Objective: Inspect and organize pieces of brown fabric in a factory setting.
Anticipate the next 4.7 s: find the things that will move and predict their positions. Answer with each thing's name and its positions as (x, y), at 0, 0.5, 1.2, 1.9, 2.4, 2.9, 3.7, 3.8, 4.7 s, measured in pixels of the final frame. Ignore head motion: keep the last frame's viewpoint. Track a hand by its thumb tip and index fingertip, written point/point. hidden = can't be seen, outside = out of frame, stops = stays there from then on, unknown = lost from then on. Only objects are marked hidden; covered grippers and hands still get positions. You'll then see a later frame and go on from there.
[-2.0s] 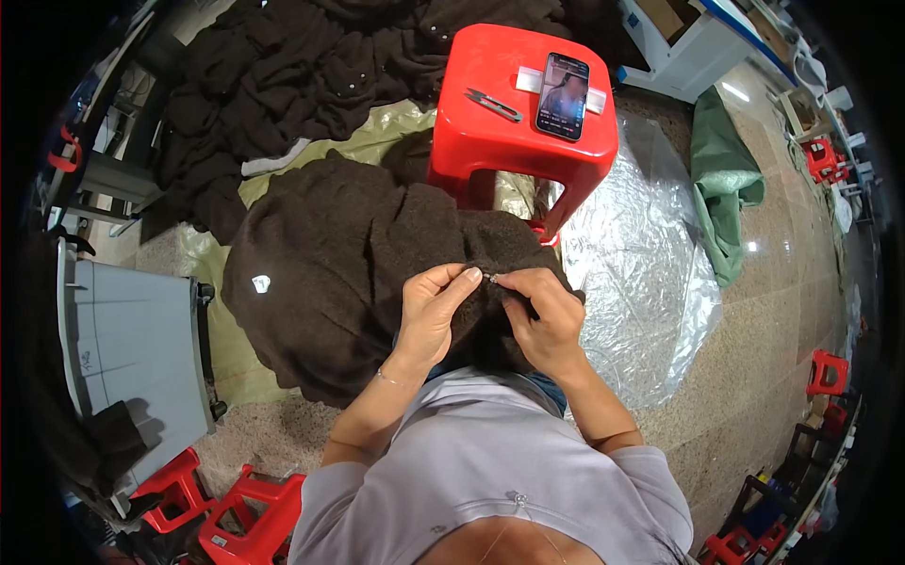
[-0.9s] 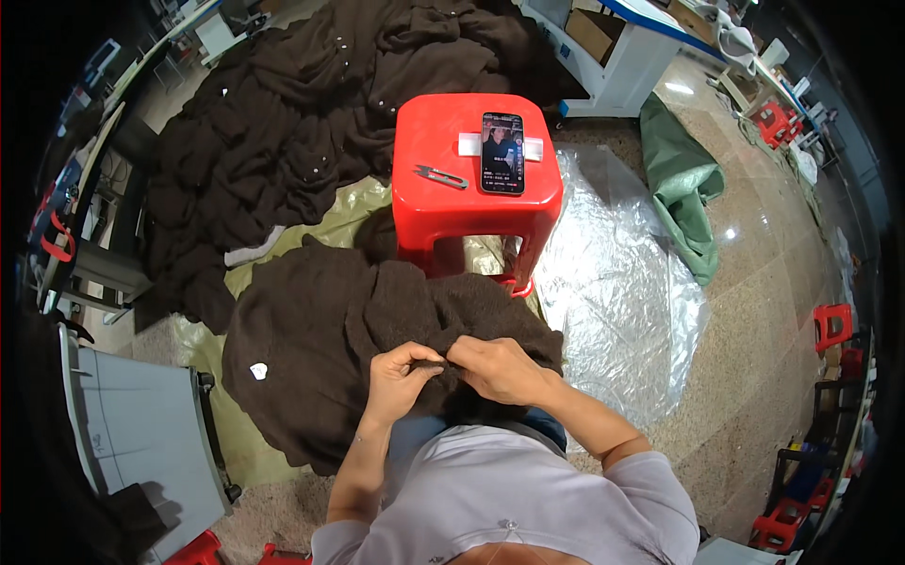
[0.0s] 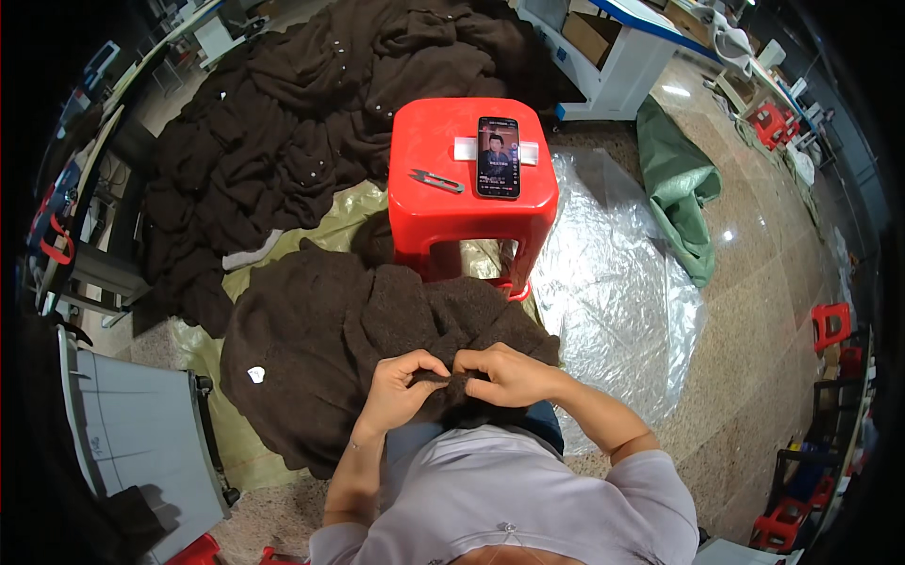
brown knit cardigan: (455, 339) (438, 348) (442, 348) (458, 338) (456, 338) (451, 347) (442, 343) (442, 344) (452, 341)
left hand: (440, 380)/(442, 371) (442, 369)/(445, 358) (420, 351)/(423, 346) (434, 354)/(430, 349) (424, 349)/(425, 341) (366, 342)/(374, 335) (439, 345)/(445, 337) (442, 345)/(447, 337) (436, 354)/(434, 348)
right hand: (466, 386)/(464, 376) (461, 373)/(466, 368) (439, 349)/(438, 340) (439, 346)/(444, 343) (433, 358)/(441, 355) (515, 338)/(515, 325) (468, 361)/(460, 348) (470, 361)/(461, 350) (463, 366)/(454, 357)

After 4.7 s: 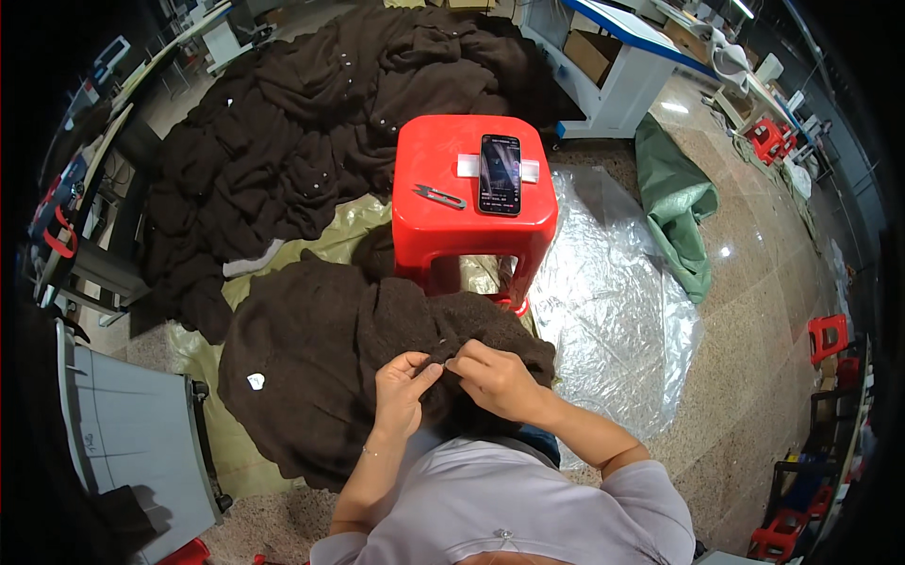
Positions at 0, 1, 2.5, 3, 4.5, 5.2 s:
brown knit cardigan: (452, 353) (451, 354) (551, 386) (421, 418) hidden hidden
brown knit cardigan: (290, 364) (290, 364) (290, 364) (290, 364) (290, 389) (419, 373)
left hand: (436, 366)/(435, 360) (439, 374)/(436, 366) (552, 473)/(587, 390) (386, 530)/(370, 511) (377, 373)/(371, 358) (386, 400)/(379, 389)
right hand: (463, 377)/(455, 369) (459, 385)/(457, 375) (638, 411)/(642, 392) (399, 428)/(369, 402) (389, 419)/(386, 351) (542, 335)/(566, 319)

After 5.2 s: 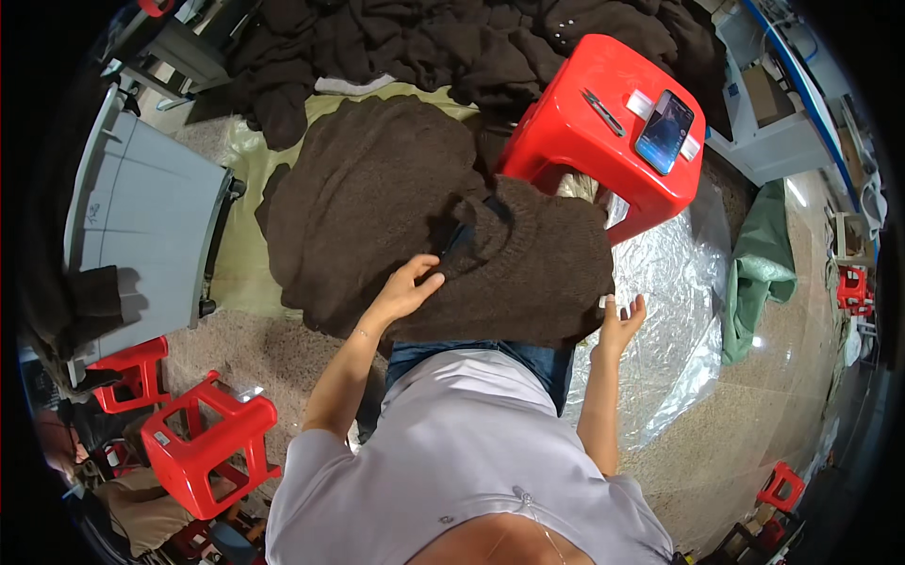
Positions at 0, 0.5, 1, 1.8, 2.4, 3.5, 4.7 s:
brown knit cardigan: (488, 261) (520, 259) (525, 262) (561, 272) (511, 281) (571, 286) (549, 261)
left hand: (437, 272)/(433, 258) (437, 304)/(418, 298) (400, 337)/(391, 315) (497, 258)/(521, 267) (486, 203)/(512, 194) (530, 284)/(545, 268) (486, 252)/(489, 245)
right hand: (611, 295)/(636, 295) (462, 320)/(460, 310) (463, 321)/(459, 312) (492, 322)/(541, 267) (572, 317)/(571, 305) (644, 382)/(654, 364) (506, 274)/(515, 253)

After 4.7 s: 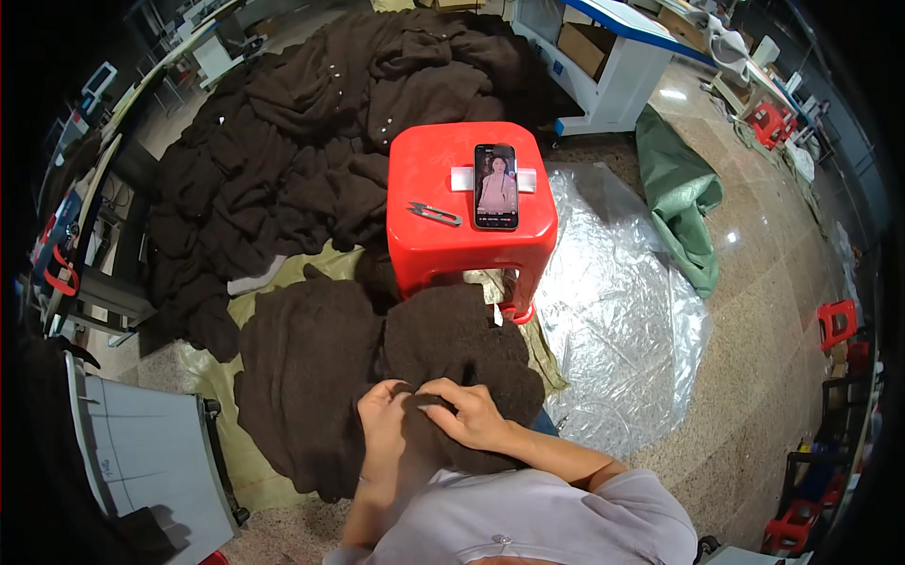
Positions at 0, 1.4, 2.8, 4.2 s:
left hand: (409, 393)/(408, 387) (426, 402)/(420, 396) (427, 396)/(430, 390) (370, 422)/(370, 414)
right hand: (427, 408)/(422, 390) (441, 418)/(447, 404) (443, 407)/(450, 396) (498, 397)/(505, 388)

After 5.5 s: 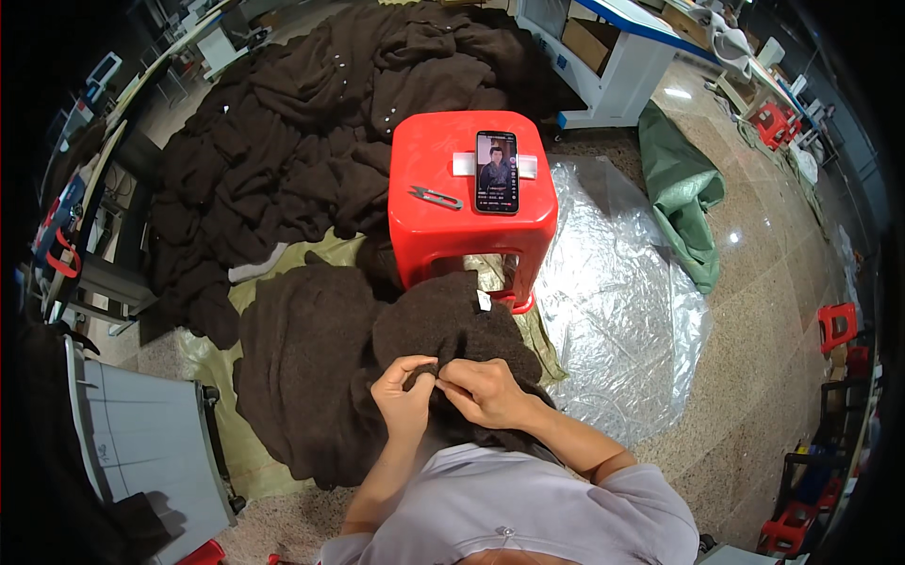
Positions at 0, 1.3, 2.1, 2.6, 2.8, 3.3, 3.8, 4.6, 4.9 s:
left hand: (430, 374)/(434, 365) (441, 376)/(436, 367) (438, 382)/(440, 374) (445, 381)/(452, 364) (401, 371)/(404, 365) (432, 386)/(430, 379) (431, 385)/(433, 375) (368, 372)/(378, 366) (362, 355)/(377, 352)
right hand: (439, 389)/(449, 384) (459, 383)/(451, 375) (460, 386)/(463, 377) (479, 379)/(476, 366) (500, 361)/(494, 342) (437, 391)/(441, 372) (439, 382)/(446, 378) (504, 374)/(496, 358) (538, 332)/(534, 313)

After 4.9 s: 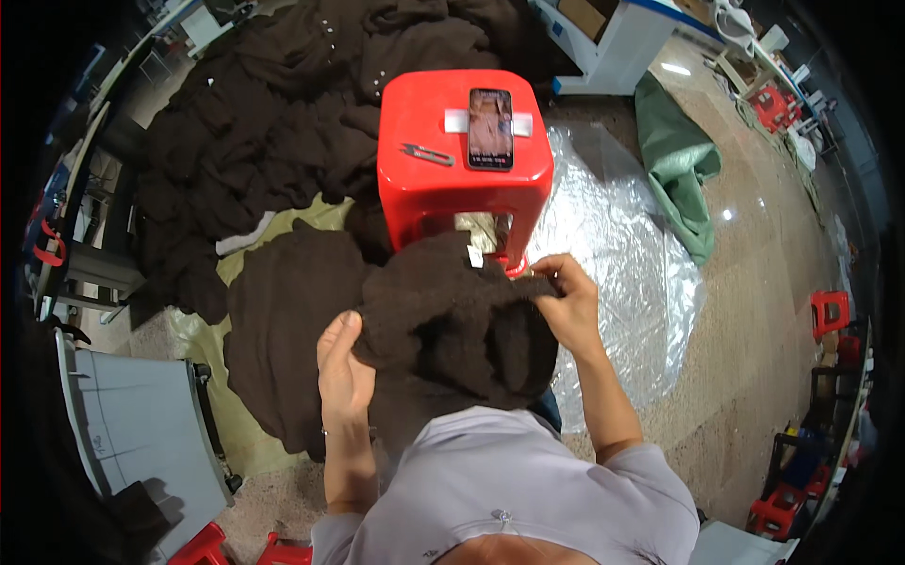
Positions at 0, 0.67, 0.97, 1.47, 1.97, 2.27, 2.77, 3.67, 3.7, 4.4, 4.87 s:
brown knit cardigan: (455, 328) (429, 336) (428, 332) (445, 324) (444, 323) (445, 322) (442, 326) stops
left hand: (350, 316)/(366, 312) (407, 304)/(414, 299) (423, 311)/(429, 308) (427, 327)/(419, 315) (431, 345)/(426, 337) (426, 343)/(420, 338) (425, 338)/(421, 330) (424, 328)/(424, 323) (424, 328)/(424, 322) (423, 335)/(431, 320) (423, 330)/(428, 328)
right hand: (533, 291)/(530, 272) (488, 331)/(478, 316) (457, 332)/(438, 322) (451, 335)/(436, 319) (457, 363)/(453, 348) (450, 361)/(455, 347) (449, 357)/(450, 338) (454, 352)/(453, 334) (454, 352)/(453, 334) (450, 342)/(452, 330) (454, 344)/(448, 332)

